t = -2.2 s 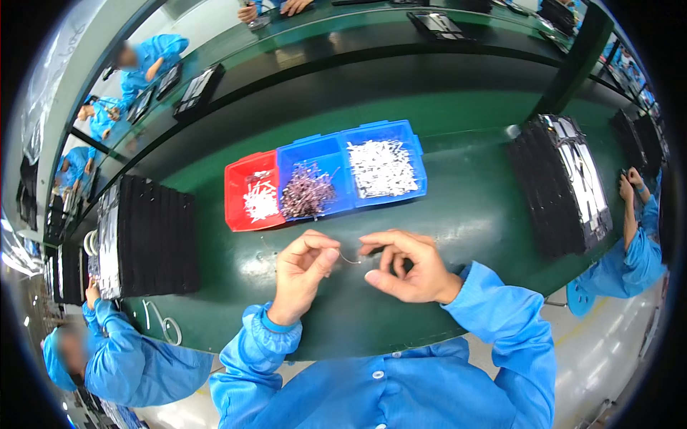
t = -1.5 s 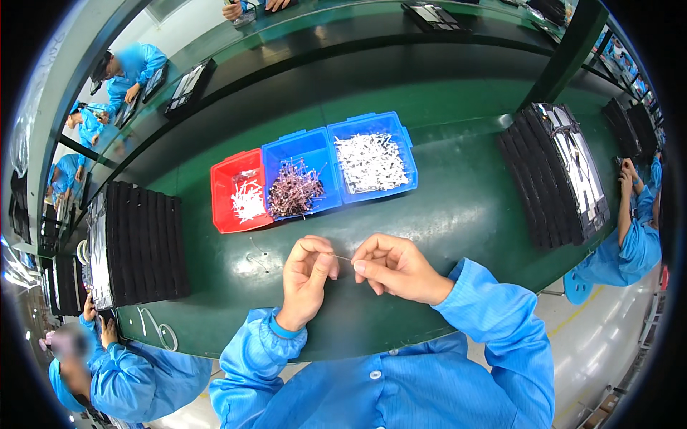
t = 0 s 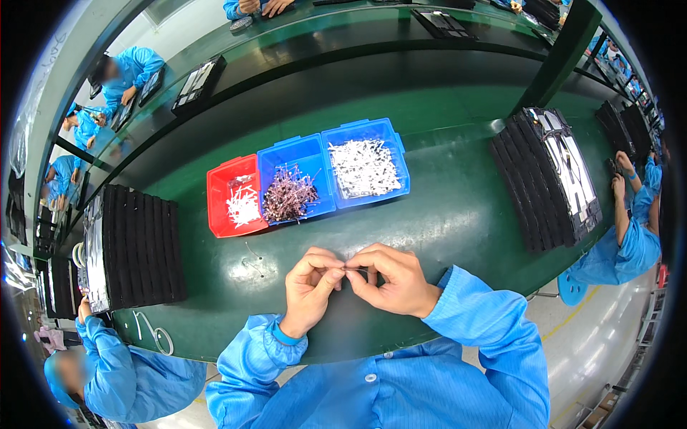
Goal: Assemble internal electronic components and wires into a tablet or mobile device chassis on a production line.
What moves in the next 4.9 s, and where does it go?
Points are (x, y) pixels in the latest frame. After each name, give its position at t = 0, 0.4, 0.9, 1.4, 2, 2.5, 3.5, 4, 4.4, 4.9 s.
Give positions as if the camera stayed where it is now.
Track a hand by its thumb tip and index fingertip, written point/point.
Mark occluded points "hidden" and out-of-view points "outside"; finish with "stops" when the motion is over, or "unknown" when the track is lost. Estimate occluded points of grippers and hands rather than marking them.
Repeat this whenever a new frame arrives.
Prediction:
thin wire with small end component: (346, 268) (349, 270) (348, 270) (349, 268) (347, 270) (350, 267) (362, 257) (376, 266) hidden hidden
left hand: (339, 270)/(337, 265) (342, 273)/(343, 267) (344, 273)/(345, 264) (345, 272)/(344, 264) (344, 274)/(341, 269) (344, 273)/(349, 260) (341, 257)/(341, 250) (359, 266)/(359, 260) (361, 266)/(360, 259) (370, 258)/(371, 254)
right hand: (352, 273)/(353, 264) (354, 275)/(358, 271) (355, 273)/(357, 268) (356, 272)/(360, 267) (352, 275)/(355, 269) (356, 271)/(357, 268) (418, 191)/(419, 194) (441, 128)/(442, 133) (434, 140)/(433, 137) (443, 137)/(441, 132)

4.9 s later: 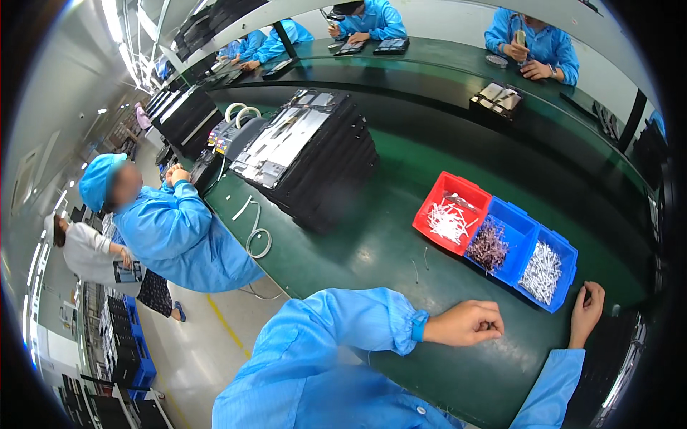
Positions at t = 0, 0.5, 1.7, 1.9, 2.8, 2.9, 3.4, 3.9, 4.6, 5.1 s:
thin wire with small end component: hidden hidden (485, 351) (484, 349) (481, 335) (481, 336) (483, 335) (483, 335) (488, 349) (499, 358)
left hand: (496, 335)/(498, 332) (499, 332)/(501, 330) (480, 338)/(485, 334) (479, 336)/(484, 334) (481, 326)/(481, 323) (479, 326)/(483, 324) (482, 325)/(481, 322) (482, 325)/(481, 321) (482, 336)/(488, 333) (492, 344)/(499, 342)
right hand: (586, 289)/(587, 284) (587, 289)/(589, 283) (593, 304)/(595, 301) (592, 303)/(594, 300) (587, 279)/(586, 286) (591, 279)/(586, 289) (600, 287)/(601, 283) (597, 286)/(599, 282) (604, 287)/(618, 285) (625, 278)/(627, 282)

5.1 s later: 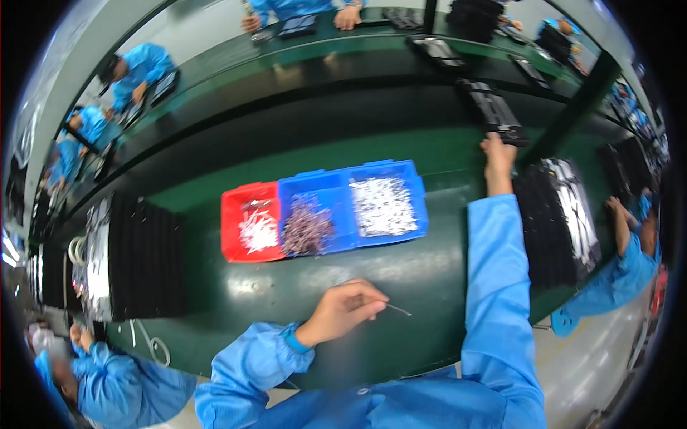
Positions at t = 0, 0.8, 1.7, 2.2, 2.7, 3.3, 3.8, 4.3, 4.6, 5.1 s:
thin wire with small end component: (398, 309) (386, 313) (435, 299) (390, 344) (357, 325) (363, 314) (359, 300) stops
black tablet chassis: (492, 110) (461, 201) (444, 313) (391, 338) stops
left hand: (378, 304)/(385, 297) (368, 309)/(374, 304) (426, 308)/(425, 301) (376, 347)/(376, 340) (350, 327)/(348, 323) (345, 325)/(339, 305) (341, 308)/(338, 307) stops
right hand: (487, 134)/(493, 134) (460, 221)/(434, 232) (468, 260)/(477, 243) (399, 292)/(414, 266) (367, 335)/(365, 322) (373, 322)/(374, 318) (366, 317)/(366, 312) stops

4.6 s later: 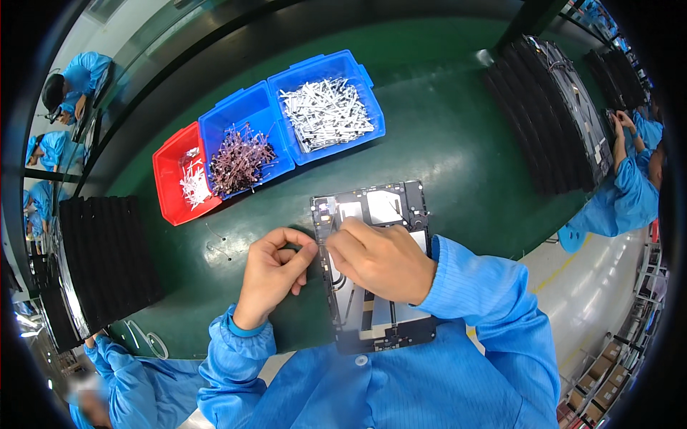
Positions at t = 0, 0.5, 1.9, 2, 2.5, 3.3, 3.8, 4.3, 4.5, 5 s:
small white-backed flex strip: hidden hidden hidden hidden hidden (313, 224) (317, 230) (318, 234) (314, 233) (363, 221)
left hand: (313, 245)/(310, 246) (314, 245)/(310, 248) (326, 243)/(316, 239) (326, 243)/(317, 239) (321, 233)/(314, 230) (326, 238)/(321, 236) (318, 237)/(315, 234) (302, 228)/(312, 229) (286, 221)/(296, 227) (224, 242)/(219, 223)
right hand: (338, 254)/(339, 246) (337, 253)/(337, 246) (350, 176)/(352, 174) (347, 155)/(349, 152) (327, 121)/(330, 115) (319, 230)/(314, 222) (321, 235)/(322, 225) (328, 240)/(325, 230) (328, 241)/(323, 231) (373, 216)/(373, 211)

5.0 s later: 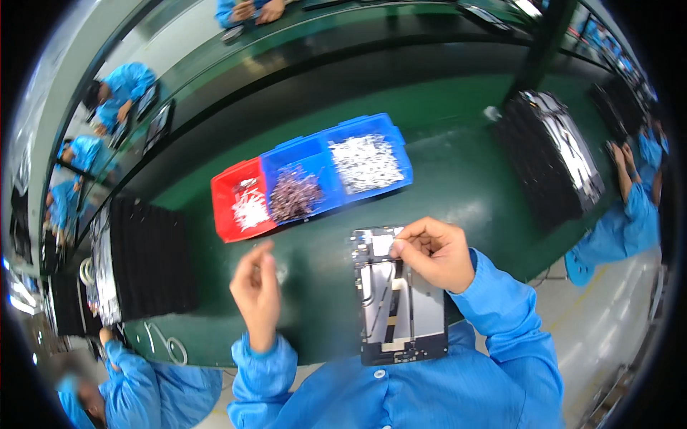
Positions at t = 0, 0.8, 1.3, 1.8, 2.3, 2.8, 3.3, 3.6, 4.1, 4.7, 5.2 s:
black tablet chassis: (399, 295) (356, 284) (321, 281) (320, 274) (322, 270) (326, 271) (330, 270) (339, 272) (348, 280) (345, 276) (581, 136)
small white-backed flex strip: (391, 251) (424, 264) (368, 334) (361, 330) (362, 328) (366, 331) (371, 330) (376, 327) (385, 319) hidden hidden
left hand: (273, 261)/(268, 245) (358, 317)/(354, 294) (351, 311)/(348, 309) (357, 311)/(349, 307) (357, 307)/(350, 305) (357, 305)/(348, 292) (359, 305)/(344, 281) (362, 304)/(342, 278) (375, 308)/(359, 279) (325, 318)/(308, 280) (385, 293)/(379, 275)
right hand: (399, 247)/(399, 243) (433, 261)/(436, 255) (373, 337)/(377, 331) (365, 329)/(366, 324) (363, 328)/(365, 325) (369, 331)/(374, 330) (371, 325)/(376, 321) (371, 317)/(370, 304) (390, 346)/(384, 283) (410, 266)/(392, 231) (608, 145)/(600, 129)

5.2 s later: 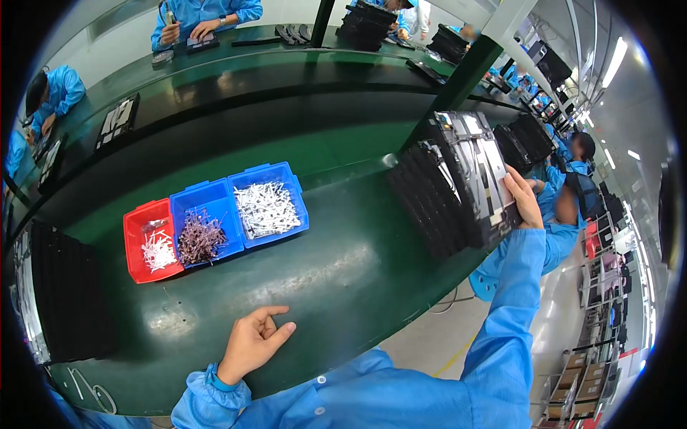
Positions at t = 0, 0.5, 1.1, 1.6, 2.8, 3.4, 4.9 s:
black tablet chassis: (478, 175) (470, 181) (462, 178) stops
thin wire with small end component: (171, 294) (171, 294) (171, 294) hidden (258, 300) (260, 303) (258, 294)
left hand: (294, 328)/(286, 312) (292, 327)/(288, 314) (179, 309)/(175, 302) (181, 310)/(179, 301) (253, 303)/(252, 295) (256, 308)/(254, 300) (246, 301)/(244, 295)
right hand: (505, 179)/(499, 166) (493, 177)/(485, 170) (517, 187)/(503, 196) (345, 191)/(355, 209) (266, 303)/(261, 294) (266, 304)/(267, 300) (271, 295)/(275, 290)

